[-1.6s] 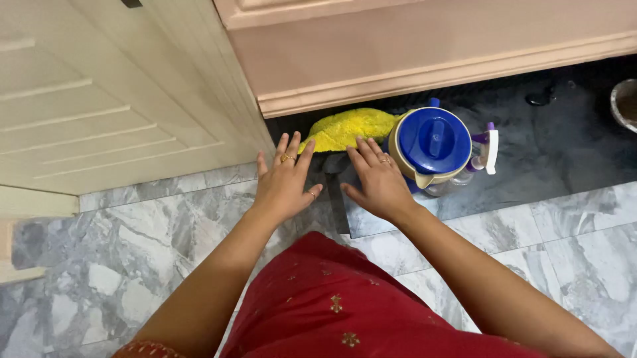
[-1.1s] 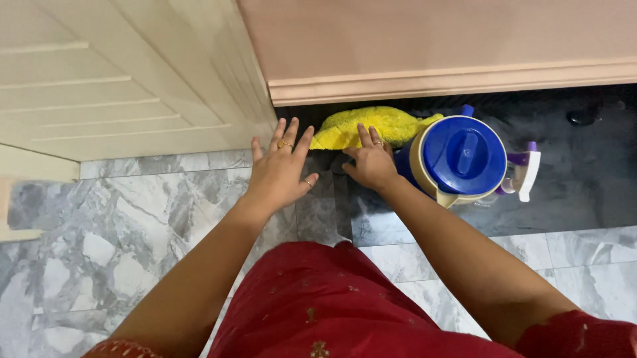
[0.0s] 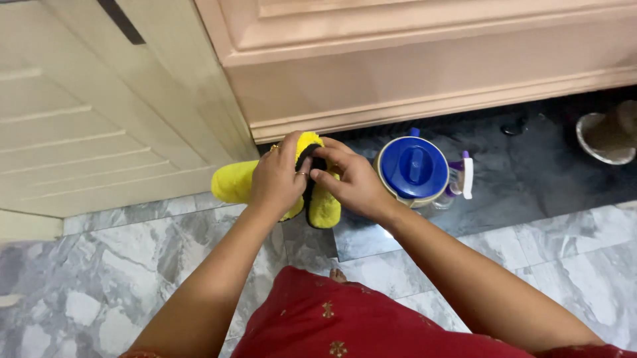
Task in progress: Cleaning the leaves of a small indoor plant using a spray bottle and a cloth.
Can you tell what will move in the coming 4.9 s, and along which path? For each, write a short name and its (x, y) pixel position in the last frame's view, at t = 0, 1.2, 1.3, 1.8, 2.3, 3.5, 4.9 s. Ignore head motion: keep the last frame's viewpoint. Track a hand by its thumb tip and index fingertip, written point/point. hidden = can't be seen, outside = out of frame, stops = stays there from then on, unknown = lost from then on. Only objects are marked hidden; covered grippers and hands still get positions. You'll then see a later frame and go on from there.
yellow and grey microfiber cloth: (294, 181) (324, 229) (339, 226) (364, 234) (355, 254) (588, 206) (623, 131)
clear spray bottle with purple and white trigger: (453, 185) (453, 185) (453, 185) (403, 191) (414, 205) outside outside
left hand: (310, 160)/(299, 130) (350, 187)/(349, 167) (359, 186)/(357, 165) (365, 196)/(361, 175) (364, 206)/(363, 186) (552, 164)/(550, 153) (580, 90)/(575, 107)
right hand: (315, 175)/(312, 153) (405, 174)/(416, 149) (400, 176)/(415, 146) (402, 175)/(406, 164) (432, 159)/(431, 158) outside outside

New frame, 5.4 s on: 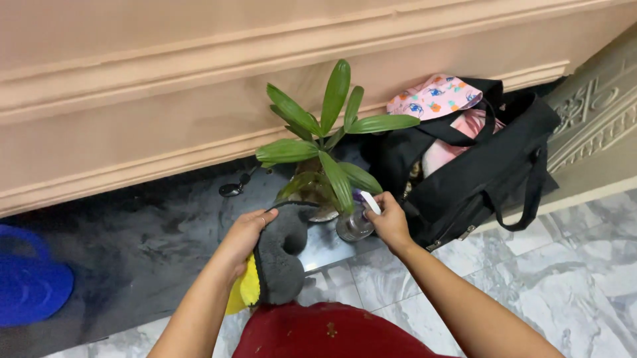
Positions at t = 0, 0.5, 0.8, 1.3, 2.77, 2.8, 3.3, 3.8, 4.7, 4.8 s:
yellow and grey microfiber cloth: (275, 257) (310, 281) (303, 266) (315, 261) (396, 201) (395, 201) (397, 207) (398, 213) (392, 205) (392, 206)
clear spray bottle with purple and white trigger: (357, 218) (384, 219) stops
left hand: (275, 212)/(287, 218) (318, 236)/(324, 247) (313, 219)/(326, 223) (332, 228)/(337, 213) (332, 184)/(326, 160) (332, 184)/(327, 160) (329, 186)/(325, 161) stops
right hand: (367, 212)/(372, 203) (383, 207)/(381, 201) (334, 251)/(327, 214) (352, 226)/(333, 225) (362, 167)/(336, 152) (362, 168)/(335, 155) (361, 173)/(337, 167) (366, 186)/(339, 186) (365, 174)/(337, 169) (363, 175)/(337, 172)

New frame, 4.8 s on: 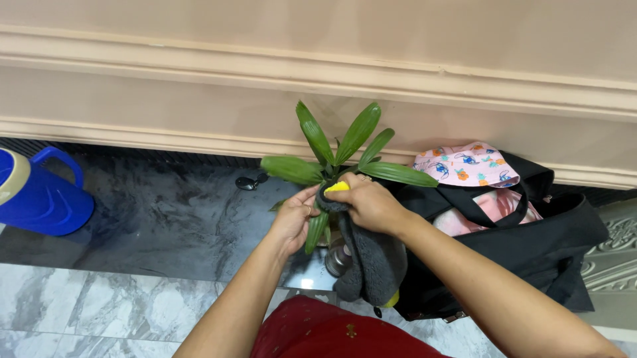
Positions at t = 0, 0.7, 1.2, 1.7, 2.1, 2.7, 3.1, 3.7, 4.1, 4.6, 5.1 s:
yellow and grey microfiber cloth: (368, 249) (369, 243) (367, 242) (361, 255) (360, 265) (355, 259) (355, 265) (358, 247) (356, 255) (361, 260) (359, 264)
left hand: (317, 212)/(324, 185) (320, 213)/(326, 188) (319, 205)/(323, 182) (291, 185)/(321, 178) (284, 186)/(325, 181) (294, 191)/(321, 180) (300, 194)/(323, 181) (325, 213)/(328, 192) (289, 195)/(332, 194) (281, 186)/(334, 182) (279, 186)/(332, 182)
right hand: (351, 208)/(325, 195) (359, 196)/(336, 179) (356, 199)/(339, 176) (345, 221)/(327, 193) (354, 242)/(327, 221) (346, 223)/(326, 199) (348, 230)/(324, 208) (358, 201)/(338, 178) (349, 210)/(327, 194) (352, 231)/(329, 217) (356, 237)/(331, 230)

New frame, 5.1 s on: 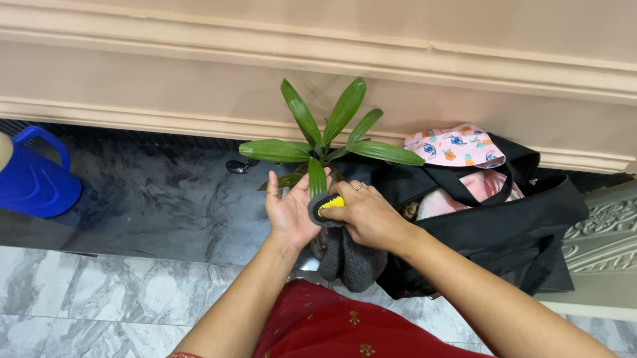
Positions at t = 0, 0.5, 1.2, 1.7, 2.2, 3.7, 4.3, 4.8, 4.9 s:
yellow and grey microfiber cloth: (348, 249) (362, 248) (368, 242) (363, 242) (350, 243) (342, 232) (344, 222) (334, 220) (330, 217)
clear spray bottle with purple and white trigger: (318, 244) (318, 244) (327, 233) (267, 261) (224, 215) (225, 198) stops
left hand: (267, 171)/(322, 167) (284, 175)/(321, 170) (333, 241)/(337, 218) (272, 240)/(281, 230) (224, 207)/(231, 196) (287, 176)/(299, 170) (283, 176)/(299, 172) (287, 175)/(303, 171) (283, 173)/(304, 170)
right hand: (346, 221)/(321, 215) (370, 222)/(345, 220) (378, 210)/(354, 195) (372, 211)/(349, 194) (365, 214)/(344, 191) (328, 190)/(328, 165) (347, 182)/(341, 161) (331, 186)/(324, 163) (327, 187)/(320, 162)

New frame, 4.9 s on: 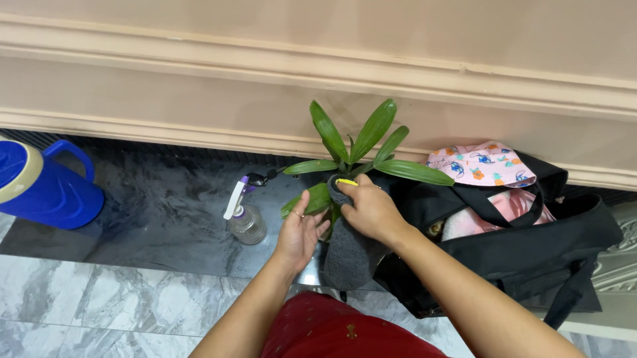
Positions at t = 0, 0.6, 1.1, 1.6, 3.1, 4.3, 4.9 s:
left hand: (303, 194)/(322, 191) (289, 191)/(325, 188) (288, 190)/(325, 182) (291, 190)/(325, 185) (286, 183)/(322, 174) (288, 183)/(330, 177) (280, 180)/(321, 174)
right hand: (346, 208)/(339, 183) (341, 211)/(330, 186) (340, 206)/(331, 183) (349, 202)/(338, 178) (336, 221)/(322, 197) (346, 222)/(333, 203) (367, 224)/(355, 199)

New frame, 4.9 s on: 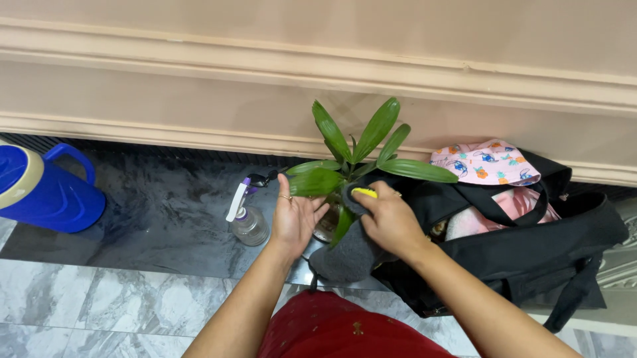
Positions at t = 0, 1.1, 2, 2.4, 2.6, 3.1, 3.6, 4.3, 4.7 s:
yellow and grey microfiber cloth: (348, 241) (350, 232) (356, 229) (348, 228) (344, 226) stops
left hand: (279, 174)/(320, 169) (318, 180)/(327, 184) (309, 178)/(319, 180) (315, 182)/(322, 184) (310, 176)/(316, 174) (295, 168)/(309, 159) (298, 173)/(316, 162) (269, 166)/(300, 151) (269, 169)/(326, 162)
right hand: (366, 218)/(355, 194) (359, 208)/(348, 186) (370, 199)/(361, 177) (354, 204)/(341, 181) (351, 201)/(338, 177) (345, 202)/(341, 172) (346, 203)/(339, 171) (341, 204)/(330, 177) (347, 202)/(339, 172)

